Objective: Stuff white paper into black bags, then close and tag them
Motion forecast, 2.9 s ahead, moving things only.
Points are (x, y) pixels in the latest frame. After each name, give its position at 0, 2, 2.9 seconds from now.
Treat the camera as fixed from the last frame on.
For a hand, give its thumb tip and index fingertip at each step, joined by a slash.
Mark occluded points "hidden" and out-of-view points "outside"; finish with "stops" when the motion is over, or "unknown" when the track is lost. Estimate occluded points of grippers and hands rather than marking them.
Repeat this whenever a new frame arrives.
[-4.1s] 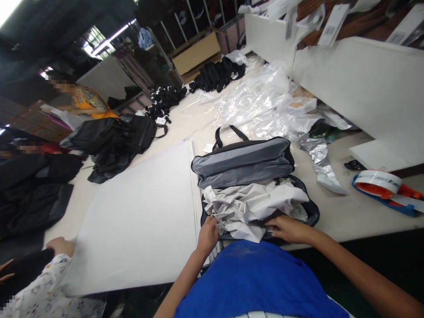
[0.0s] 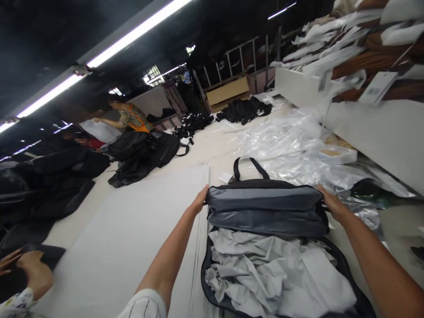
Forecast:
black bag with grey lining: (272, 234) (279, 302) outside
right hand: (314, 183)/(312, 192) outside outside

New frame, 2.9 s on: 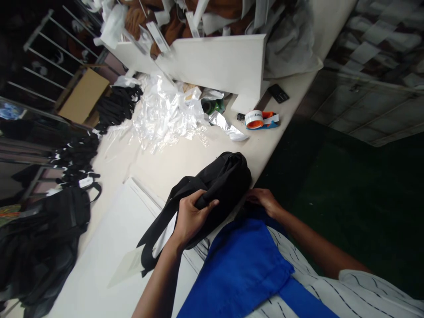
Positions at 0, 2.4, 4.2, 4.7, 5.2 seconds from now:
black bag with grey lining: (199, 201) hidden (193, 193) (189, 195) (205, 194)

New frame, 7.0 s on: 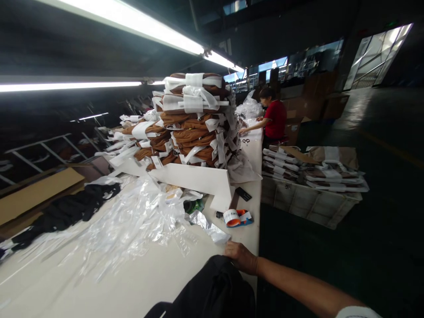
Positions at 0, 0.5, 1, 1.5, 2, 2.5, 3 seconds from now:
black bag with grey lining: (209, 293) (207, 300) (207, 312) (178, 305) outside outside outside
right hand: (226, 257)/(227, 263) (252, 290)/(255, 299) outside (211, 317)/(208, 316) outside outside outside

